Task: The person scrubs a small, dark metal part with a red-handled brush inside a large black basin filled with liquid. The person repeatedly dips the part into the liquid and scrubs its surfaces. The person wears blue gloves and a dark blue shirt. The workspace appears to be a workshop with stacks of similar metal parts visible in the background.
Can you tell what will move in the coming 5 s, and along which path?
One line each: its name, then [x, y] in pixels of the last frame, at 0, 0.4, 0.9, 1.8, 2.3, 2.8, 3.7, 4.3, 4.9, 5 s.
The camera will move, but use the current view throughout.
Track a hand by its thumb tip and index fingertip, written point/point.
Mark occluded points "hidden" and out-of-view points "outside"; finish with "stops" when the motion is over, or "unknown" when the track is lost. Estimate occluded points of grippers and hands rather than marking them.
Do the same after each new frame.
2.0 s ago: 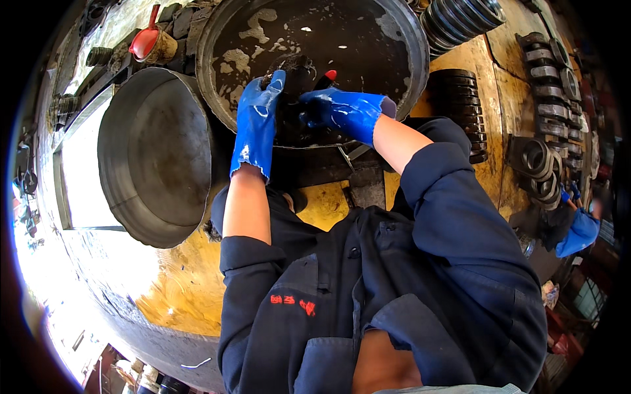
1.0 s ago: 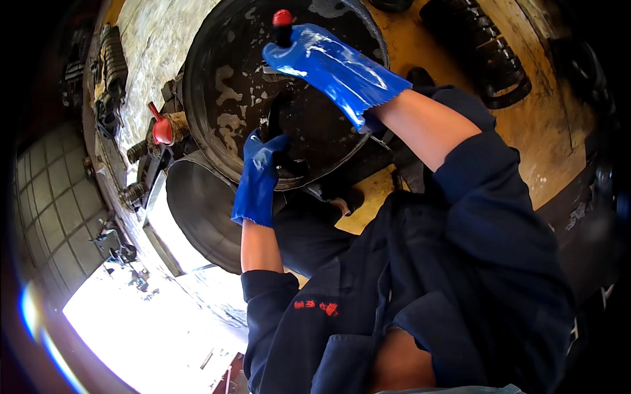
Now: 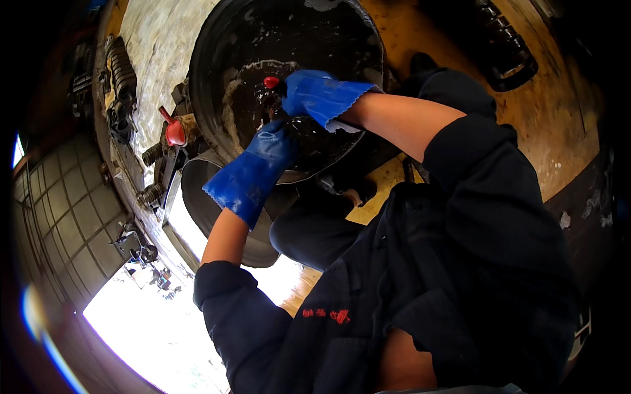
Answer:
brush with red-tipped black handle: [285, 93] [288, 111] [305, 92] [260, 90] [293, 76] [278, 88] [277, 118] [295, 107] [274, 117] [278, 133]
dark metal ring-shaped part: [286, 120] [282, 128] [289, 119] [277, 128] [286, 123] [280, 124] [279, 135] stops
left hand: [286, 147]/[289, 146] [277, 147]/[269, 128] [297, 133]/[288, 125] [273, 139]/[267, 134] [272, 138]/[270, 132] [249, 148]/[261, 134] [239, 147]/[257, 136] [242, 144]/[262, 131] [242, 149]/[262, 136] [241, 152]/[261, 139]
right hand: [286, 107]/[294, 101] [287, 117]/[292, 121] [296, 103]/[305, 98] [258, 104]/[263, 110] [280, 85]/[284, 91] [271, 108]/[280, 114] [275, 135]/[285, 139] [289, 114]/[296, 119] [266, 130]/[270, 134] [272, 148]/[272, 144]

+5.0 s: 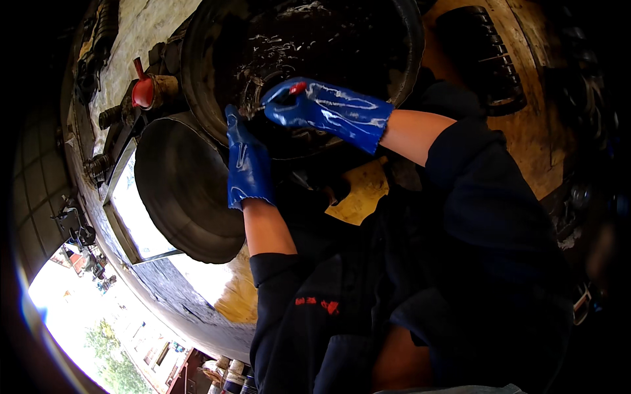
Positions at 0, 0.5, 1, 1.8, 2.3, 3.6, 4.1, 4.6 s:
brush with red-tipped black handle: [282, 98] [317, 125] [289, 58] [323, 111] [278, 72] [294, 58] [307, 49] [278, 81]
left hand: [228, 113]/[251, 106] [226, 104]/[250, 99] [226, 114]/[248, 110] [227, 105]/[250, 105] [231, 102]/[248, 104] [250, 128]/[237, 107] [244, 112]/[250, 108] [245, 116]/[257, 114]
right hand: [272, 114]/[271, 111] [323, 138]/[312, 134] [280, 77]/[289, 86] [329, 124]/[324, 116] [264, 89]/[269, 95] [277, 77]/[284, 87] [296, 52]/[299, 59] [266, 92]/[269, 96]

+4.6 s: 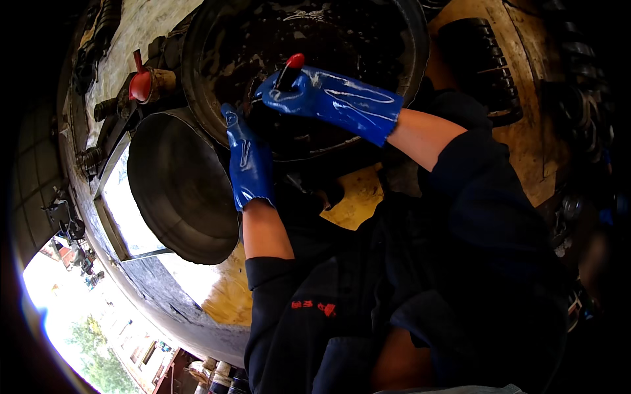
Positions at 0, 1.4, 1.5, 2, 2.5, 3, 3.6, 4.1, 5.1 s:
brush with red-tipped black handle: [281, 82] [331, 36] [318, 48] [294, 55] [325, 47] [325, 41] [305, 49] [306, 46] [322, 62]
dark metal ring-shaped part: [275, 108] [303, 90] [291, 95] [286, 98] [299, 90] [297, 87] [289, 95] [291, 91] [285, 106]
left hand: [245, 115]/[257, 114] [293, 104]/[285, 90] [285, 113]/[275, 98] [284, 112]/[272, 99] [288, 110]/[271, 98] [290, 111]/[272, 97] [290, 110]/[273, 95] [283, 109]/[271, 94] [279, 73]/[279, 75]
right hand: [268, 92]/[271, 96] [320, 41]/[315, 49] [304, 62]/[301, 69] [285, 59]/[284, 66] [302, 55]/[303, 68] [298, 51]/[295, 58] [283, 59]/[283, 66] [287, 58]/[283, 64] [312, 62]/[314, 69]

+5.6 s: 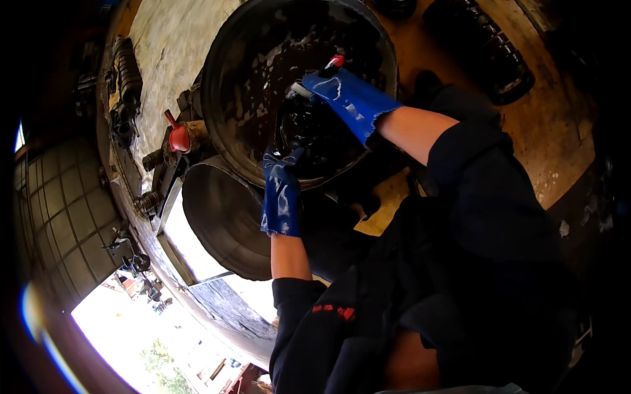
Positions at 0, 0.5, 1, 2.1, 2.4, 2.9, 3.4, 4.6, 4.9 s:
brush with red-tipped black handle: [317, 78] [311, 91] [287, 127] [326, 83] [326, 88] [315, 82] [307, 95] [308, 87] [289, 103]
dark metal ring-shaped part: [305, 125] [312, 129] [299, 143] [313, 122] [306, 143] [301, 133] stops
left hand: [298, 148]/[288, 133] [280, 146]/[282, 138] [287, 149]/[282, 141] [298, 137]/[290, 131] [289, 115]/[285, 109] [294, 145]/[284, 132] stops
right hand: [304, 93]/[303, 100] [295, 105]/[297, 108] [283, 140]/[278, 137] [312, 87]/[314, 95] [314, 92]/[313, 99] [308, 92]/[305, 95] [297, 106]/[298, 110] [296, 107]/[301, 111] [282, 112]/[291, 119]

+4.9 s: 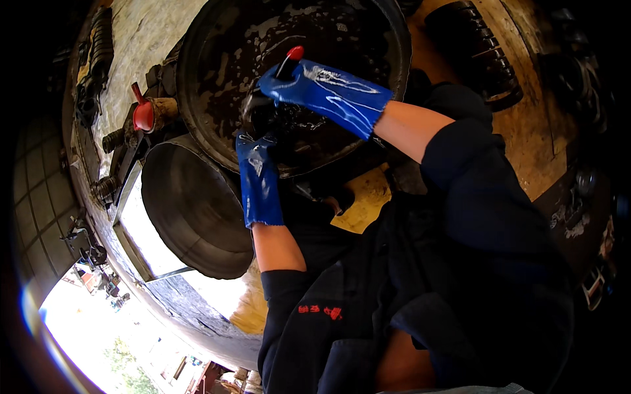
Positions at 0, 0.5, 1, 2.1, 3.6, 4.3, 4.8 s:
brush with red-tipped black handle: [278, 78] [321, 71] [293, 116] [286, 113] [331, 50] [275, 92] [316, 52]
dark metal ring-shaped part: [278, 114] [287, 112] [281, 115] [270, 117] [292, 87] [284, 132] [288, 102]
left hand: [277, 128]/[265, 115] [263, 118]/[262, 112] [239, 110]/[257, 102] [225, 113]/[243, 105] [282, 82]/[281, 76] [289, 135]/[278, 120] [276, 122]/[263, 114]
right hand: [268, 87]/[277, 96] [305, 78]/[308, 88] [287, 109]/[276, 100] [272, 123]/[269, 121] [318, 54]/[331, 56] [268, 96]/[276, 95] [300, 56]/[306, 65]

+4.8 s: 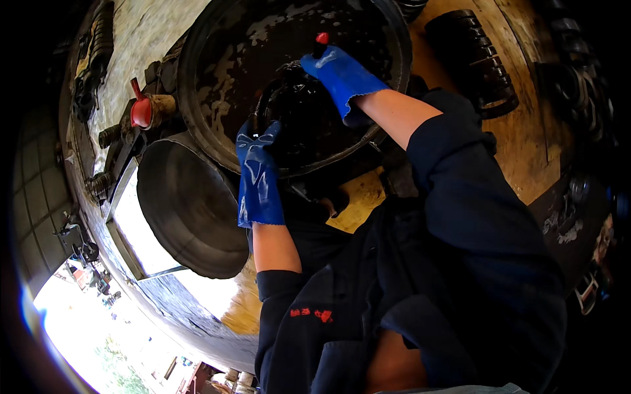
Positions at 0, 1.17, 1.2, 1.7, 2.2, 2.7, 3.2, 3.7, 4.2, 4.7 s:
brush with red-tipped black handle: [317, 56] [301, 77] [303, 79] [300, 76] [286, 68] [319, 67] [334, 80] hidden hidden hidden
dark metal ring-shaped part: [287, 104] [278, 118] [278, 118] [279, 119] [277, 119] [281, 115] [260, 119] [269, 124] [294, 127] [312, 133]
left hand: [275, 124]/[262, 116] [264, 127]/[257, 122] [264, 127]/[257, 122] [258, 124]/[258, 120] [260, 118]/[263, 119] [261, 119]/[266, 114] [238, 127]/[243, 121] [261, 128]/[255, 118] [297, 123]/[288, 115] [322, 135]/[316, 127]
right hand: [302, 59]/[306, 69] [290, 81]/[295, 91] [292, 82]/[298, 93] [291, 83]/[296, 94] [280, 74]/[284, 83] [309, 69]/[309, 76] [323, 92]/[326, 98] [294, 69]/[311, 73] [289, 101]/[291, 104] [342, 119]/[316, 102]

